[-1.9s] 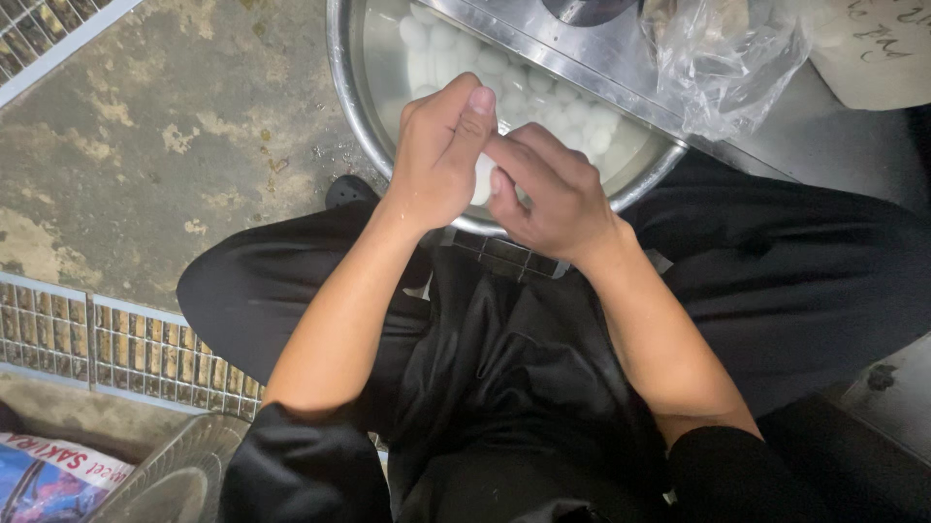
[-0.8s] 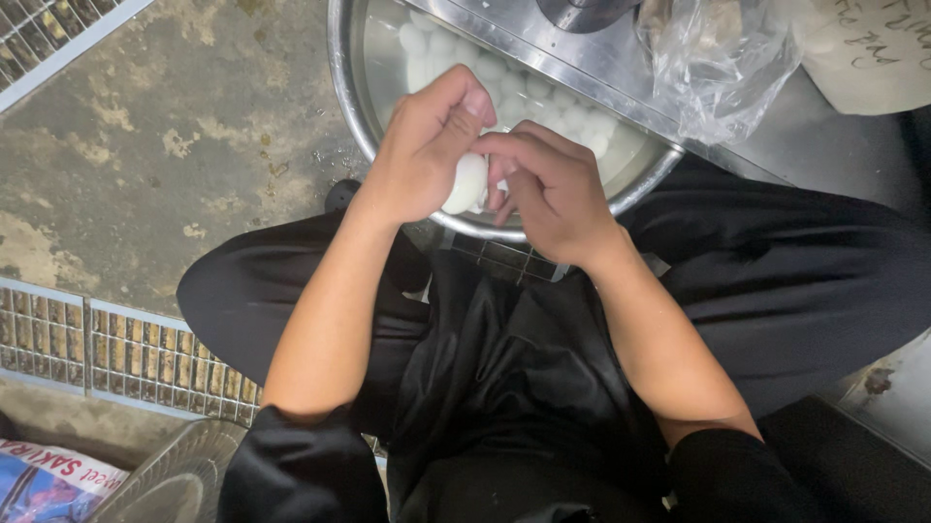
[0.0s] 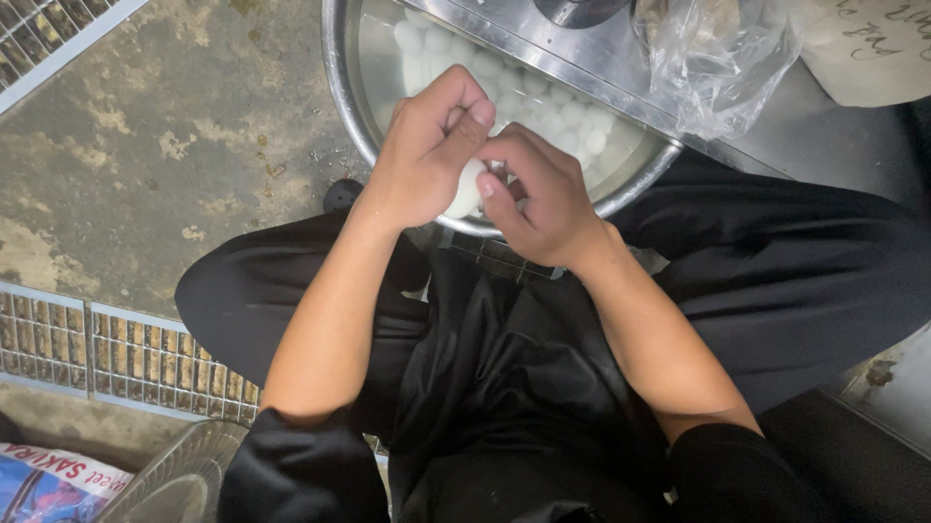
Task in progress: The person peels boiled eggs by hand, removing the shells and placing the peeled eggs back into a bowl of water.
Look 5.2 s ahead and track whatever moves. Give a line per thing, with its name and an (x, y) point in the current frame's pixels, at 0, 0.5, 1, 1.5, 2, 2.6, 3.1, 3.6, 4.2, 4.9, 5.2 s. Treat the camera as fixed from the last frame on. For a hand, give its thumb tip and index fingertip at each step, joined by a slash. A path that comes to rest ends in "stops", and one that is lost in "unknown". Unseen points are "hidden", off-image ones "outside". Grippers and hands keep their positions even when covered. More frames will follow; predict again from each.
white boiled egg: (463, 189) (469, 189) (471, 199) (477, 190) (476, 162) (489, 157) (485, 160) (489, 177) (496, 154) (485, 152) (487, 167)
left hand: (483, 113)/(475, 122) (492, 115)/(483, 122) (500, 130)/(487, 135) (498, 116)/(478, 101) (474, 90)/(464, 85) (481, 100)/(480, 118) (474, 96)/(459, 114) (488, 131)/(475, 141) (483, 117)/(476, 118) (479, 99)/(469, 123) (490, 123)/(480, 135)
right hand: (483, 178)/(475, 153) (509, 174)/(479, 157) (494, 173)/(494, 165) (493, 158)/(483, 135) (527, 146)/(497, 116) (515, 130)/(494, 111) (511, 144)/(495, 134) (516, 141)/(512, 142) (512, 137)/(503, 125) (540, 120)/(498, 139) (520, 133)/(513, 155)

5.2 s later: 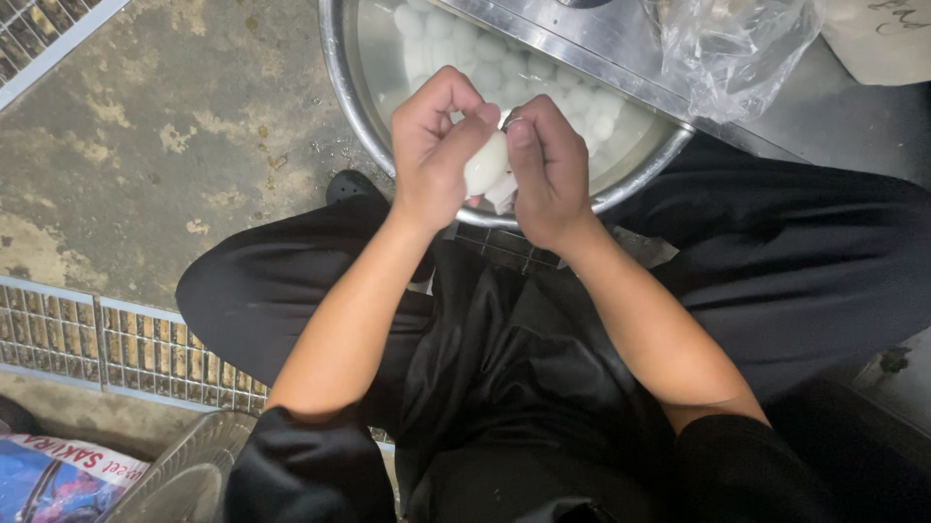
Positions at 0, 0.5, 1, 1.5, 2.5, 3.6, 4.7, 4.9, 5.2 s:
white boiled egg: (486, 161) (473, 119) (491, 151) (489, 141) (482, 159) (494, 152) (496, 163) (490, 150) (449, 148)
left hand: (487, 115)/(478, 128) (490, 99)/(502, 100) (475, 98)/(480, 113) (466, 106)/(487, 117) (487, 131)/(479, 125) (481, 113)/(496, 108) (479, 122)/(495, 98) (459, 105)/(500, 84) (443, 128)/(469, 87)
right hand: (519, 126)/(512, 148) (550, 102)/(508, 97) (506, 156)/(505, 115) (491, 157)/(505, 117) (518, 131)/(497, 136) (503, 154)/(505, 120) (538, 130)/(527, 133) (552, 109)/(541, 123) (553, 116)/(544, 122)

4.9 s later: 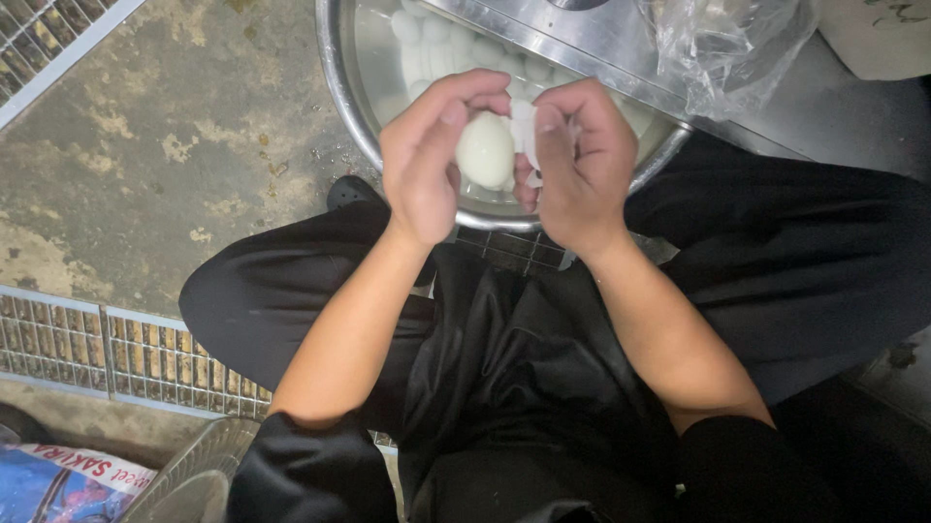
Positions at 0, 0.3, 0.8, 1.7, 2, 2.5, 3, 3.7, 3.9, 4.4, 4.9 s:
white boiled egg: (484, 151) (443, 150) (468, 157) (528, 160) (548, 155) (513, 70) hidden hidden hidden hidden hidden
white boiled egg: hidden hidden hidden hidden hidden hidden hidden (526, 102) (536, 103) (515, 98) (552, 91)
left hand: (451, 107)/(493, 85) (437, 130)/(462, 89) (481, 126)/(488, 125) (533, 144)/(541, 147) (497, 135)/(498, 128) (480, 152)/(474, 125) (501, 127)/(494, 130) (448, 137)/(463, 107) (426, 173)/(464, 111) (459, 144)/(475, 79) (464, 142)/(465, 67)
right hand: (546, 109)/(536, 123) (548, 115)/(540, 121) (541, 154)/(554, 131) (521, 183)/(513, 130) (531, 151)/(540, 132) (487, 79)/(506, 42) outside (535, 70)/(511, 88) (552, 75)/(519, 81) (529, 87)/(508, 77) (547, 84)/(539, 72)

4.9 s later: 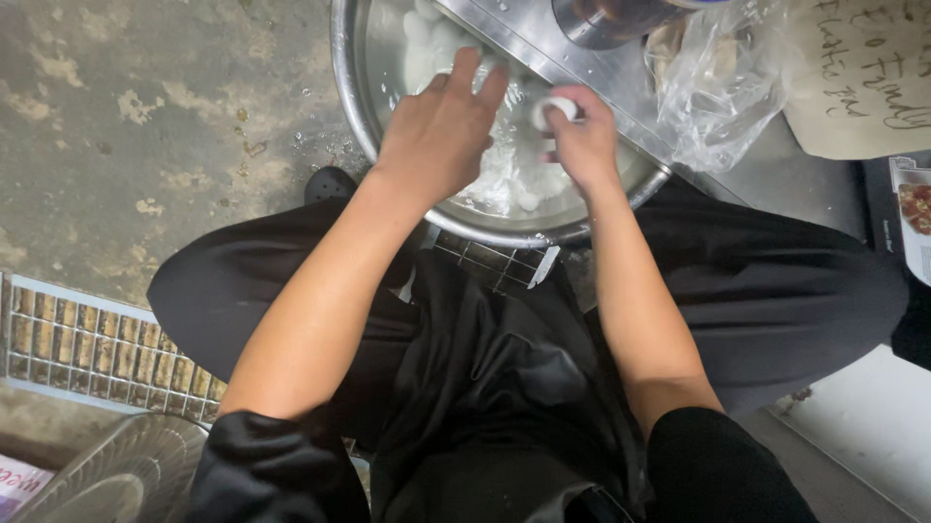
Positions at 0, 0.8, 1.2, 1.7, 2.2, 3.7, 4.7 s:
white boiled egg: (554, 113) (553, 97) (547, 101) (603, 79) (547, 88) (537, 117) (533, 128)
left hand: (481, 144)/(500, 72) (536, 142)/(547, 68) (531, 132)/(552, 78) (507, 126)/(528, 84) (543, 117)/(552, 55) (542, 147)/(558, 86) (535, 144)/(548, 83)
right hand: (551, 106)/(545, 93) (585, 81)/(552, 78) (581, 104)/(559, 66) (597, 80)/(628, 65) (564, 95)/(570, 67) (561, 142)/(538, 95) (570, 139)/(555, 79)

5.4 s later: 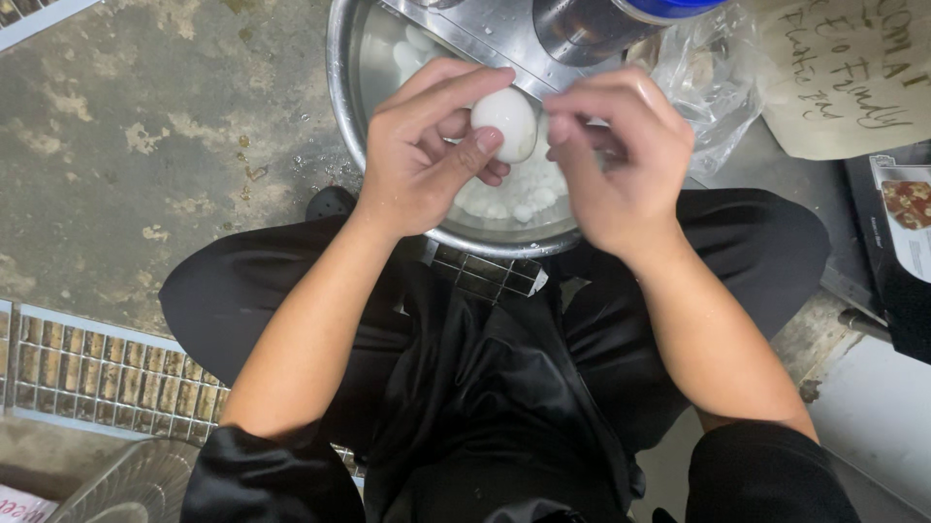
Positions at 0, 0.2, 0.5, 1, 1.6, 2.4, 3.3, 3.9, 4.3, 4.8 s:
white boiled egg: (503, 125) (502, 119) (510, 128) (517, 141) (517, 160) (504, 144) (520, 156) (504, 142) (506, 146) (523, 165)
left hand: (497, 134)/(508, 78) (503, 136)/(502, 76) (509, 143)/(509, 92) (508, 141)/(526, 93) (514, 164)/(532, 118) (513, 169)/(515, 119) (531, 191)/(546, 119) (523, 176)/(502, 110) (528, 186)/(497, 109) (531, 196)/(535, 135)
right hand: (562, 112)/(557, 99) (530, 136)/(541, 119) (540, 139)/(554, 135) (585, 128)/(558, 128) (537, 145)/(541, 129) (559, 126)/(546, 110) (550, 138)/(535, 116) (560, 138)/(548, 100) (579, 156)/(548, 138) (560, 139)/(568, 137)

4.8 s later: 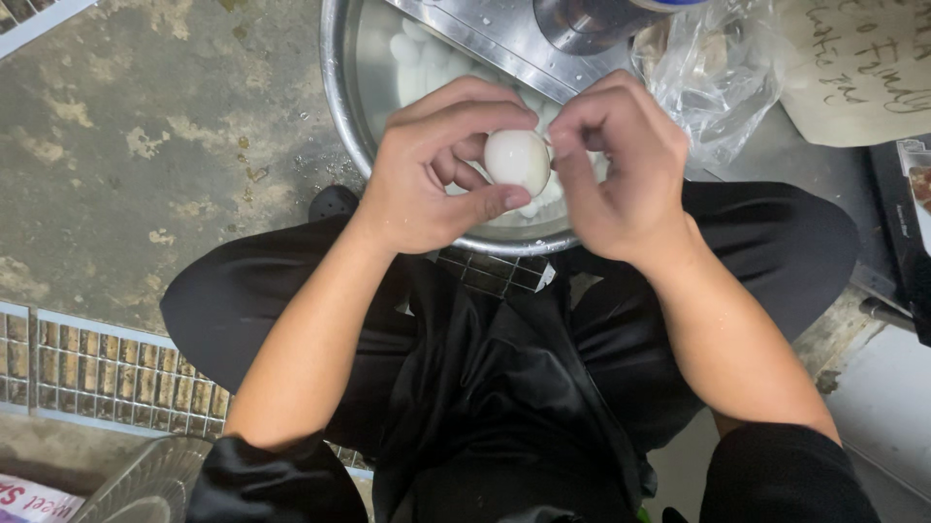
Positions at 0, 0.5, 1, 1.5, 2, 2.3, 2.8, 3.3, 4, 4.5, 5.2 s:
white boiled egg: (516, 161) (500, 159) (517, 153) (520, 161) (528, 178) (528, 181) (503, 150) (517, 168) (516, 156) stops
left hand: (526, 193)/(527, 130) (527, 200)/(486, 130) (521, 190)/(522, 118) (518, 193)/(532, 123) (513, 205)/(544, 144) (515, 210)/(547, 149) (510, 192)/(492, 117) (511, 183)/(534, 152) (521, 183)/(528, 142) (521, 178)/(525, 134) (519, 181)/(522, 126)
right hand: (554, 132)/(561, 130) (539, 145)/(526, 121) (547, 154)/(526, 111) (560, 122)/(544, 117) (537, 158)/(545, 137) (557, 138)/(548, 137) (559, 141)/(528, 147) (553, 138)/(530, 150) (558, 134)/(533, 135) (557, 147)/(530, 130) (571, 141)/(531, 119)

